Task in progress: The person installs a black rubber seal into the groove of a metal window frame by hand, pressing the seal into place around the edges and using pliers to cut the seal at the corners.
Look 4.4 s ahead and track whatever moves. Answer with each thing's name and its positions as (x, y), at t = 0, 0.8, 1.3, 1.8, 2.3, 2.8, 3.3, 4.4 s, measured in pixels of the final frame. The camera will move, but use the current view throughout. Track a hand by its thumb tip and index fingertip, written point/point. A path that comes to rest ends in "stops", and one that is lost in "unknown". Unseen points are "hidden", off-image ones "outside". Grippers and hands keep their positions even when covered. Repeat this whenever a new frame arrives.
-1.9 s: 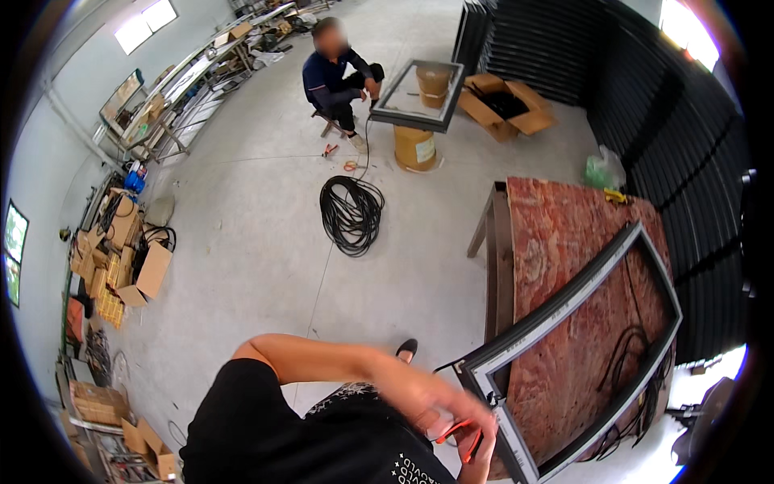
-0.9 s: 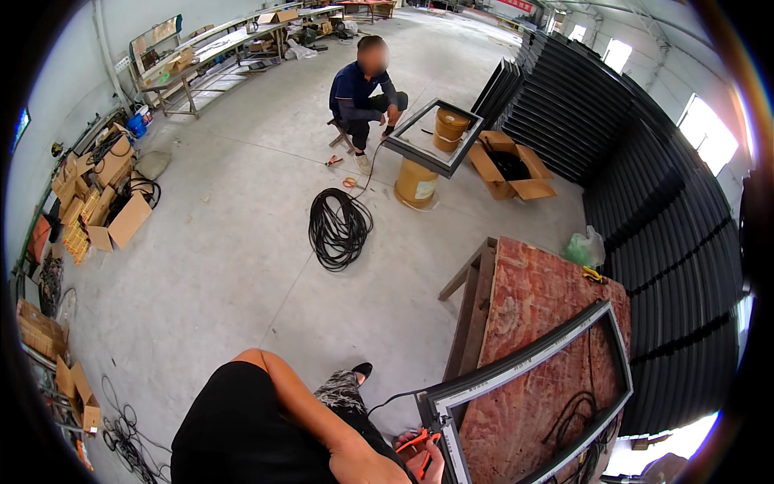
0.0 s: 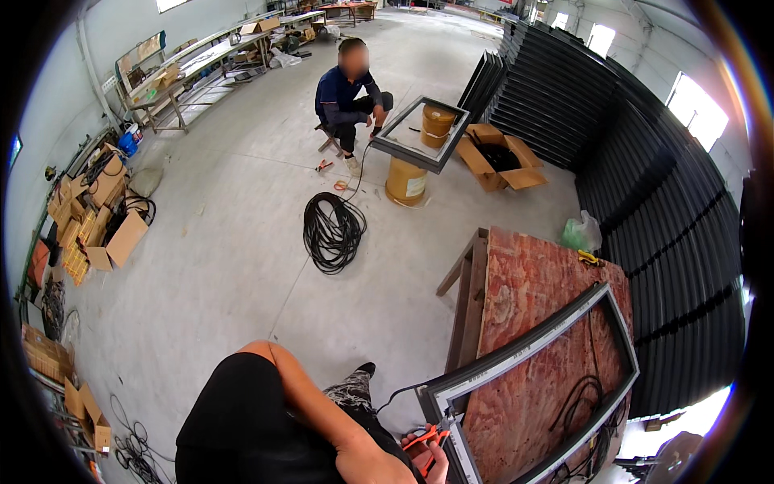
orange-handled cutting pliers: (432, 442) (444, 411) (408, 427) (392, 428) (391, 424) (393, 424) (402, 458) (509, 427)
long black rubber seal strip: (398, 392) (398, 392) (401, 400) (395, 402) (394, 402) (393, 401) (391, 401) (377, 413)
right hand: (435, 439)/(422, 431) (443, 411)/(443, 396) (407, 420)/(414, 410) (391, 431)/(404, 422) (392, 425)/(404, 414) (398, 424)/(406, 414) (407, 455)/(415, 446) (381, 417)/(383, 416)

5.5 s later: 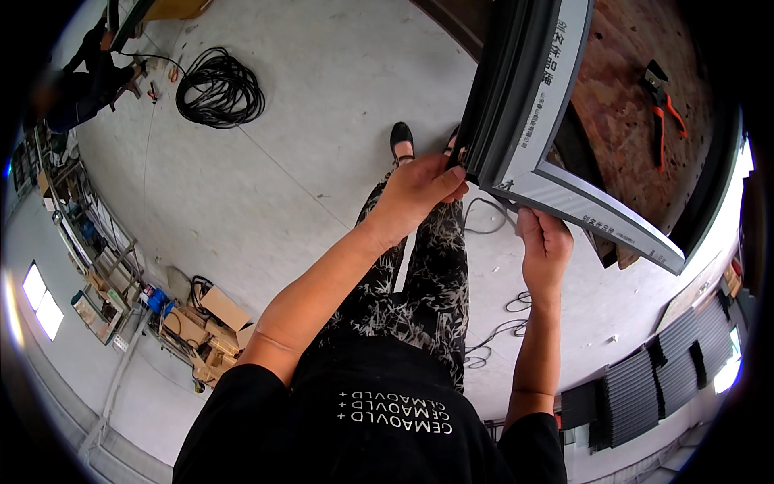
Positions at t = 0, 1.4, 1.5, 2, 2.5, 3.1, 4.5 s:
grey metal window frame: (629, 97) (619, 91) (617, 91) (621, 92) (626, 96) (605, 71) outside
long black rubber seal strip: (498, 200) (492, 201) (488, 197) (498, 196) (500, 197) (501, 184) (470, 150)
left hand: (461, 170)/(466, 178) (455, 171)/(457, 166) (453, 173)/(457, 169) (456, 169)/(460, 176) (475, 171)/(477, 157) (403, 97)/(409, 93) (331, 51)/(336, 53)
right hand: (523, 212)/(522, 206) (518, 208)/(515, 208) (513, 215)/(512, 214) (518, 205)/(527, 196) (520, 200)/(529, 189) (536, 244)/(551, 228) (552, 238)/(565, 227)

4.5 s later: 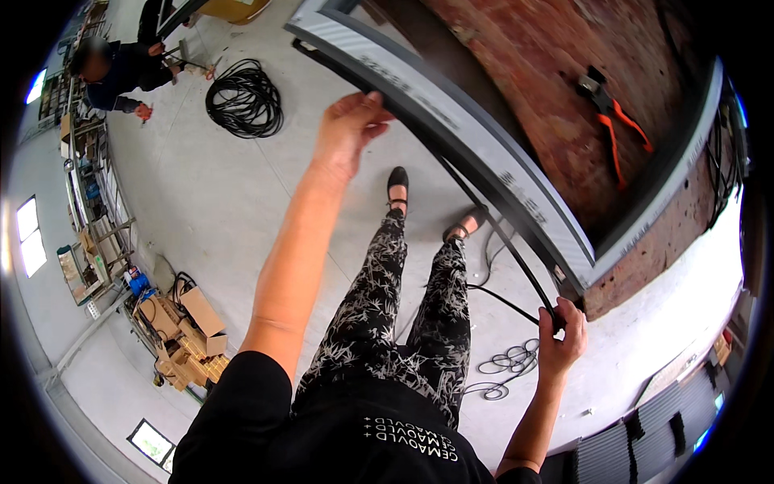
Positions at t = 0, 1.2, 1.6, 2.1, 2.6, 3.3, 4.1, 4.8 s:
grey metal window frame: (556, 79) (556, 79) (556, 79) (556, 79) (556, 79) (556, 79) (556, 79) (552, 38)
long black rubber seal strip: (490, 220) (477, 187) (484, 184) (508, 229) (504, 242) (484, 216) (513, 258) (484, 285)
left hand: (380, 96)/(383, 100) (372, 94)/(372, 99) (314, 40)/(318, 45) (470, 181)/(475, 181) (471, 202)/(474, 202) (355, 100)/(364, 108) (498, 239)/(496, 231) (442, 220)/(452, 216)
right hand: (549, 311)/(563, 302) (570, 293)/(575, 291) (577, 297)/(583, 294) (562, 292)/(567, 292) (542, 291)/(552, 290) (545, 290)/(554, 291) (532, 285)/(538, 275) (634, 160)/(647, 139)

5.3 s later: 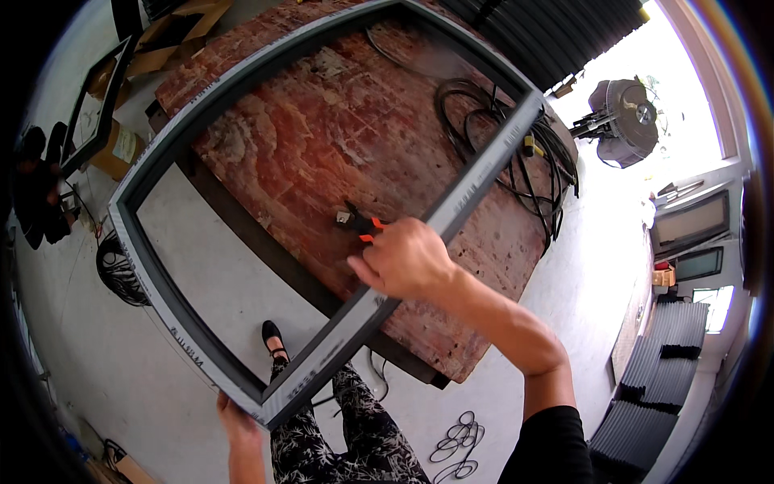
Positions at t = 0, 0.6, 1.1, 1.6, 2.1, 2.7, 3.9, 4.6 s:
grey metal window frame: (308, 169) (375, 172) (390, 187) (281, 226) stops
orange-handled cutting pliers: (368, 226) (368, 226) (368, 226) (374, 226) (374, 229) (379, 233) (292, 377) (298, 374)
long black rubber seal strip: (321, 402) (370, 373) (269, 361) (217, 268) (246, 370) (250, 351) (243, 361) (240, 360)
left hand: (235, 387)/(234, 371) (219, 302)/(230, 300) (271, 373)/(281, 368) (193, 201)/(198, 196) (240, 377)/(241, 368) (246, 364)/(263, 363) (244, 370)/(243, 366) (241, 370)/(239, 367)
right hand: (358, 261)/(387, 267) (394, 278)/(411, 292) (393, 254)/(406, 211) (406, 249)/(415, 213) (400, 250)/(412, 215) (393, 254)/(403, 215) (301, 391)/(288, 367) (297, 389)/(287, 368)

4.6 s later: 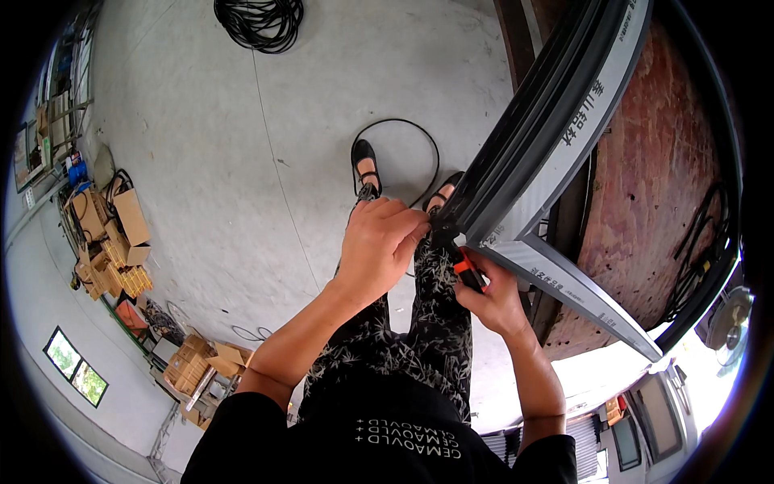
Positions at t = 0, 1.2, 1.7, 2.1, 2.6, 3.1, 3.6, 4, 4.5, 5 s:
grey metal window frame: (647, 194) (647, 194) (658, 187) (634, 205) stops
orange-handled cutting pliers: (462, 264) (643, 247) stops
long black rubber seal strip: (429, 215) (447, 224) (445, 244) (434, 249) (431, 246) (431, 243) (434, 248) (476, 244) stops
left hand: (421, 227)/(422, 224) (445, 231)/(439, 214) (465, 182)/(463, 181) (469, 186)/(468, 189) (471, 187)/(465, 189) (463, 204)/(448, 204) (459, 208)/(450, 209) (454, 213)/(451, 208) (458, 234)/(460, 227) (461, 226)/(457, 227)
right hand: (460, 286)/(462, 252) (460, 308)/(490, 276) (445, 278)/(444, 274) (430, 278)/(418, 274) (423, 277)/(412, 271) (423, 273)/(411, 268) (429, 277)/(419, 273) (492, 271)/(500, 262) (495, 260)/(506, 255) (493, 259)/(504, 252)

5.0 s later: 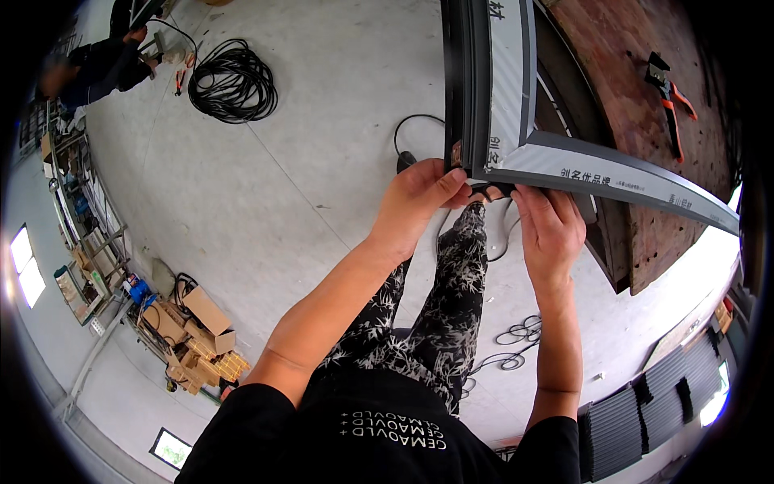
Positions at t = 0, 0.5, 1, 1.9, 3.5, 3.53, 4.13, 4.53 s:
grey metal window frame: (635, 67) (635, 62) (618, 40) (594, 17) (590, 37) stops
long black rubber seal strip: (490, 186) (497, 183) (625, 234) (543, 111) (571, 158) (569, 157) (538, 106) (605, 194)
left hand: (460, 173)/(463, 179) (479, 173)/(485, 171) (456, 177)/(456, 169) outside (503, 83)/(502, 93) (508, 90)/(507, 99) outside (548, 123)/(542, 128)
right hand: (518, 194)/(522, 178) (517, 187)/(518, 170) (710, 269)/(720, 250) (657, 193)/(654, 207) (659, 260)/(671, 245) (659, 259)/(670, 244) (661, 269)/(670, 252) (660, 261)/(675, 247)

